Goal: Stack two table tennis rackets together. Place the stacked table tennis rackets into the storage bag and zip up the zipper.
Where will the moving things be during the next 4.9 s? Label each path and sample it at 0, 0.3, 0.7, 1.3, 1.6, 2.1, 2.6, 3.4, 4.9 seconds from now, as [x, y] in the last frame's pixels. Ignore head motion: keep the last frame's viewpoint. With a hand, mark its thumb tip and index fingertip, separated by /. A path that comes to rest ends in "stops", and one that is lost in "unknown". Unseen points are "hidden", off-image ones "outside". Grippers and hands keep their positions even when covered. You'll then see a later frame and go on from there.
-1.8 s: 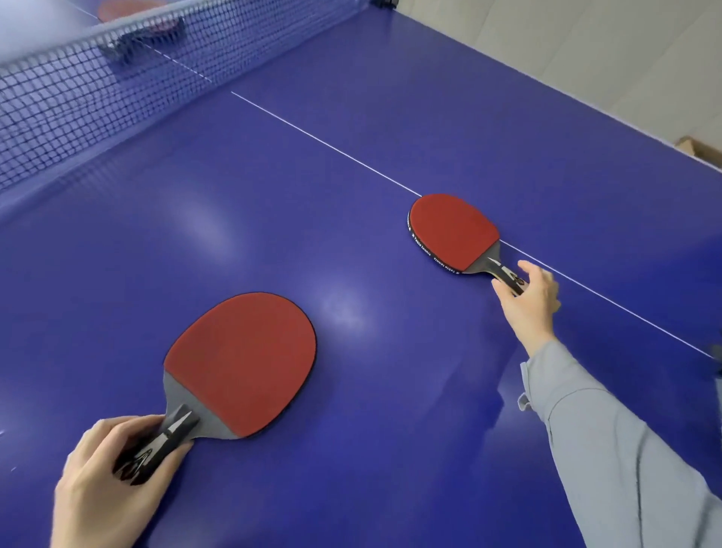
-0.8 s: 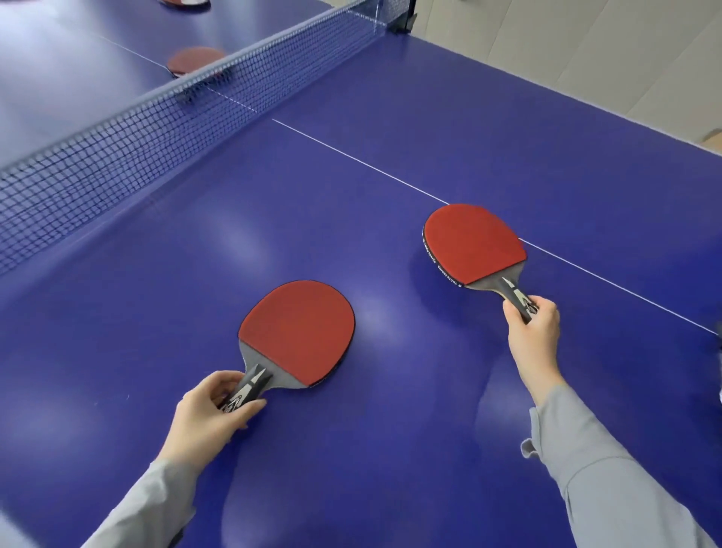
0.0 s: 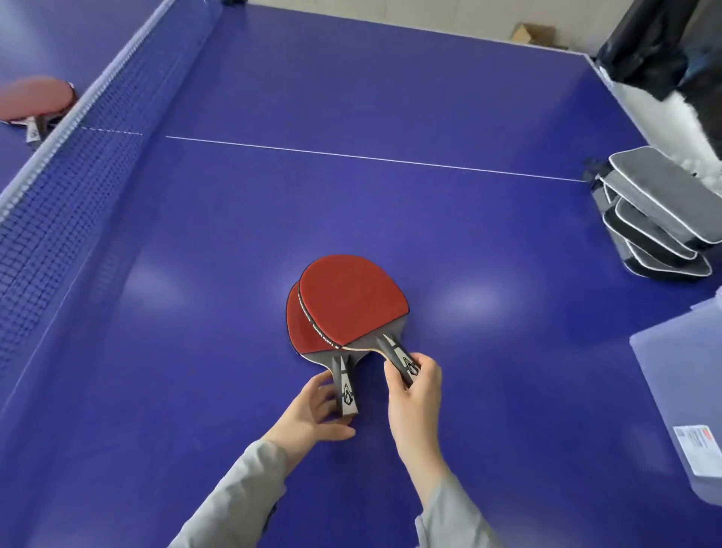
red table tennis racket: [307, 337] [341, 383] [373, 307] hidden hidden hidden hidden hidden [144, 367]
red table tennis racket: [357, 306] [335, 322] [326, 326] [336, 322] [334, 323] [335, 323] [339, 321] [217, 335] [60, 385]
left hand: [349, 440]/[344, 377] [349, 445]/[349, 375] [340, 446]/[349, 388] [343, 440]/[343, 377] [341, 441]/[339, 376] [343, 435]/[338, 376] [380, 376]/[346, 378] [211, 417]/[204, 409] [147, 447]/[99, 396]
right hand: [392, 361]/[401, 358] [362, 375]/[375, 370] [339, 385]/[360, 388] [336, 386]/[357, 396] [333, 381]/[356, 398] [335, 381]/[356, 393] [395, 383]/[406, 374] [412, 423]/[427, 384] [380, 425]/[404, 376]

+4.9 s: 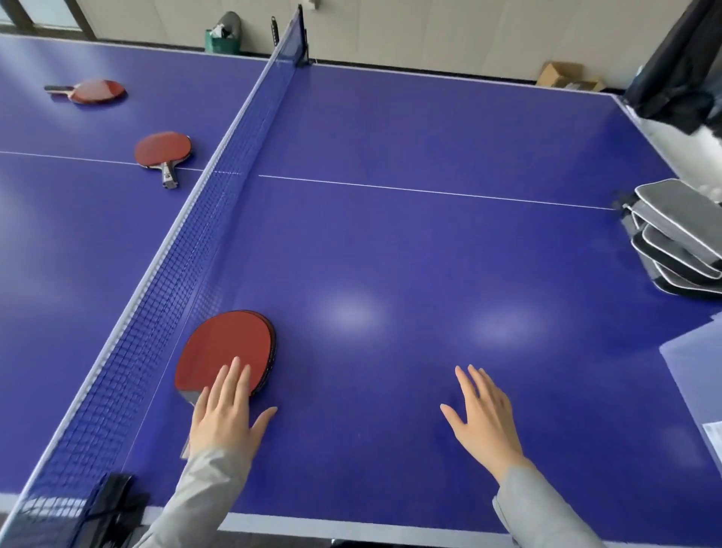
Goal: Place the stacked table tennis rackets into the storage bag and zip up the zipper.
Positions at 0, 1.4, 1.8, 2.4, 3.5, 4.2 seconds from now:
gray zippered racket bag: [685, 217] [685, 217] [685, 217] [685, 217] [680, 223] outside
left hand: [277, 402]/[243, 364] outside outside outside outside outside
right hand: [443, 401]/[460, 364] outside outside outside outside outside

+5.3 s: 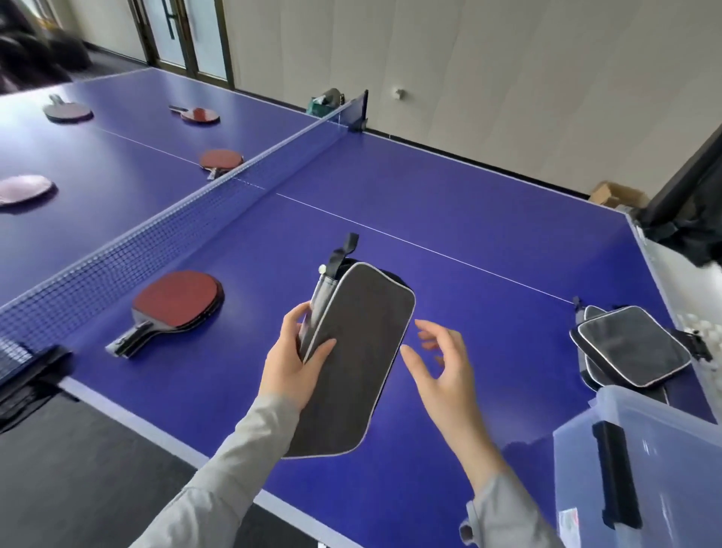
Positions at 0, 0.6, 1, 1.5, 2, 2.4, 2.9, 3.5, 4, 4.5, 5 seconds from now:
gray zippered racket bag: [350, 359] [320, 307] [283, 286] [268, 279] [278, 307] [293, 318] [316, 305] [327, 288] [328, 289] [326, 284] [334, 316]
left hand: [331, 342]/[312, 307] [322, 308]/[321, 271] [289, 297]/[296, 263] [261, 285]/[261, 242] [268, 272]/[270, 251] [284, 273]/[284, 261] [293, 269]/[284, 261] [299, 264]/[283, 260] [298, 274]/[282, 277] [302, 275]/[285, 278] [311, 283]/[306, 278]
right hand: [401, 349]/[411, 326] [342, 252]/[351, 252] [327, 237]/[332, 243] [363, 250]/[367, 255] [389, 286]/[383, 284] [410, 302]/[408, 305] [393, 338]/[387, 339] [390, 363]/[387, 362] [353, 377]/[346, 376] [321, 360]/[316, 359] [398, 335]/[411, 329]

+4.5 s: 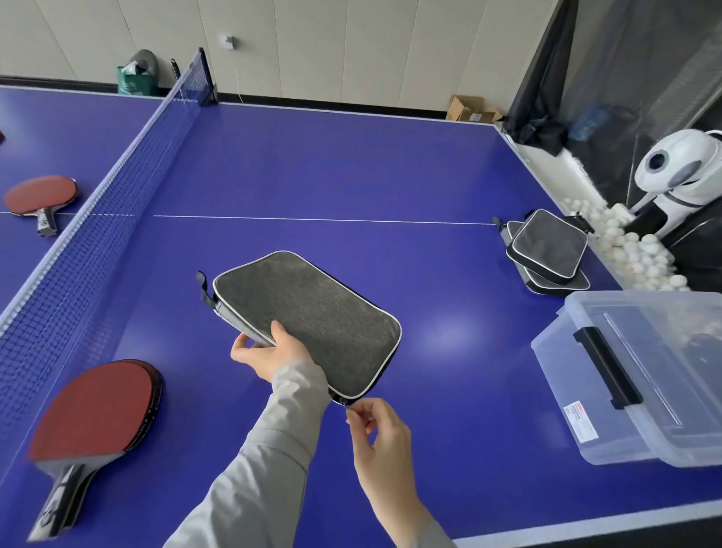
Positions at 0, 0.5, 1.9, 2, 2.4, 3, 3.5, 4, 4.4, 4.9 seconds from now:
red table tennis racket: [80, 498] [80, 498] [80, 498] [80, 498] [80, 498] [80, 498] [80, 498] [80, 498] [80, 498] [157, 395]
gray zippered racket bag: [310, 322] [331, 351] [344, 387] [343, 391] [341, 403] stops
left hand: [272, 322]/[249, 333] [288, 326]/[274, 321] [335, 370]/[329, 343] [310, 372]/[308, 347] [247, 418]/[240, 384] [322, 412]/[293, 378] [310, 414]/[289, 396] [303, 420]/[282, 383] [184, 435]/[157, 422] [101, 487]/[58, 492]
right hand: [350, 410]/[345, 414] [415, 344]/[423, 331] [364, 387]/[347, 363] [382, 383]/[368, 363] [446, 404]/[434, 385] [378, 419]/[383, 384] [379, 418]/[383, 386] [376, 412]/[391, 377] stops

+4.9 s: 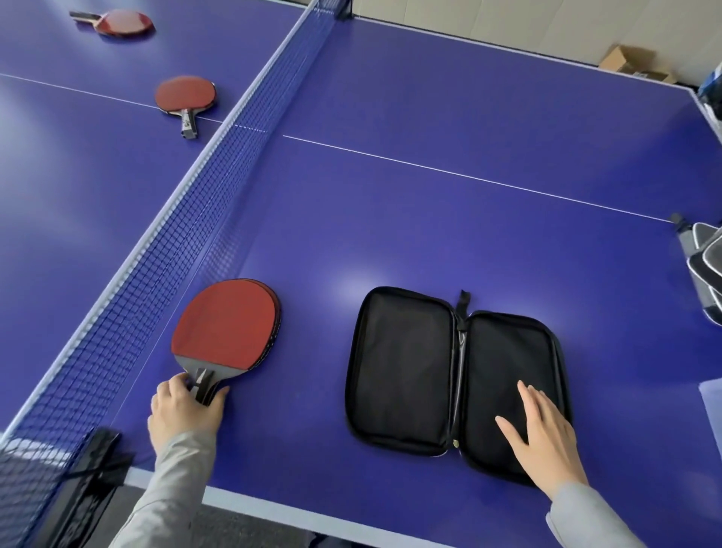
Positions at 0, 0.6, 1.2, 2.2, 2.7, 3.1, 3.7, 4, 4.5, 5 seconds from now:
red table tennis racket: [276, 322] [277, 323] [301, 317] hidden hidden hidden hidden hidden hidden hidden
red table tennis racket: [223, 332] [224, 332] [247, 315] [502, 369] [507, 366] [508, 369] [516, 372] stops
left hand: [224, 395]/[190, 387] [219, 387]/[198, 388] [246, 368]/[225, 382] [508, 429]/[483, 422] [521, 424]/[495, 421] [526, 432]/[497, 424] [531, 491]/[509, 425] [522, 485]/[498, 418] [361, 407]/[336, 395] [427, 434]/[429, 398]
right hand: [501, 416]/[525, 381] [498, 414]/[520, 382] [524, 423]/[549, 396] [564, 432]/[576, 397] [559, 442]/[569, 408] [561, 442]/[571, 406] [562, 439]/[570, 404] [564, 440]/[573, 404] [568, 448]/[577, 414] [577, 435]/[588, 401]

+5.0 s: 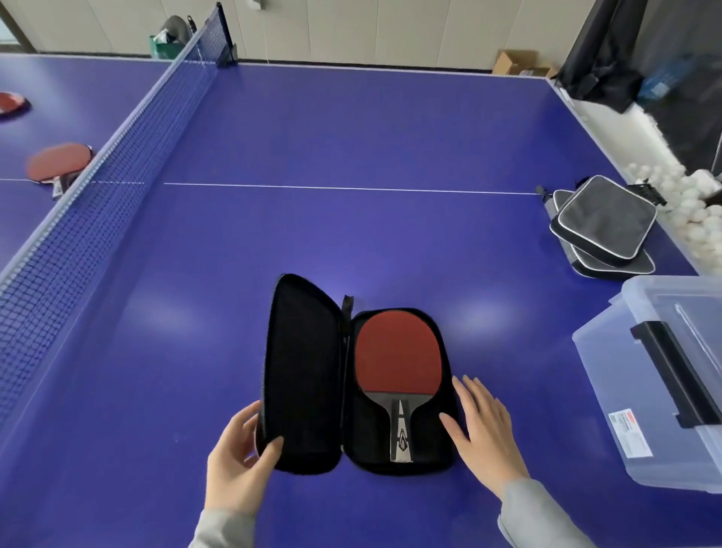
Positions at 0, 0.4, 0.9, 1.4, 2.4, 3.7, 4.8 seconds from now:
gray zippered racket bag: [347, 382] [381, 375] [399, 386] [399, 393] [410, 392] [337, 322] [378, 349]
left hand: [281, 446]/[273, 409] [415, 469]/[402, 417] [353, 382]/[331, 367] [375, 369]/[352, 364] [402, 374]/[377, 368] [327, 324]/[302, 335] [350, 344]/[336, 305]
right hand: [445, 410]/[456, 374] [396, 366]/[408, 332] [440, 387]/[449, 368] [444, 389]/[452, 359] [467, 386]/[475, 363] [430, 402]/[439, 411] [453, 317]/[457, 316]

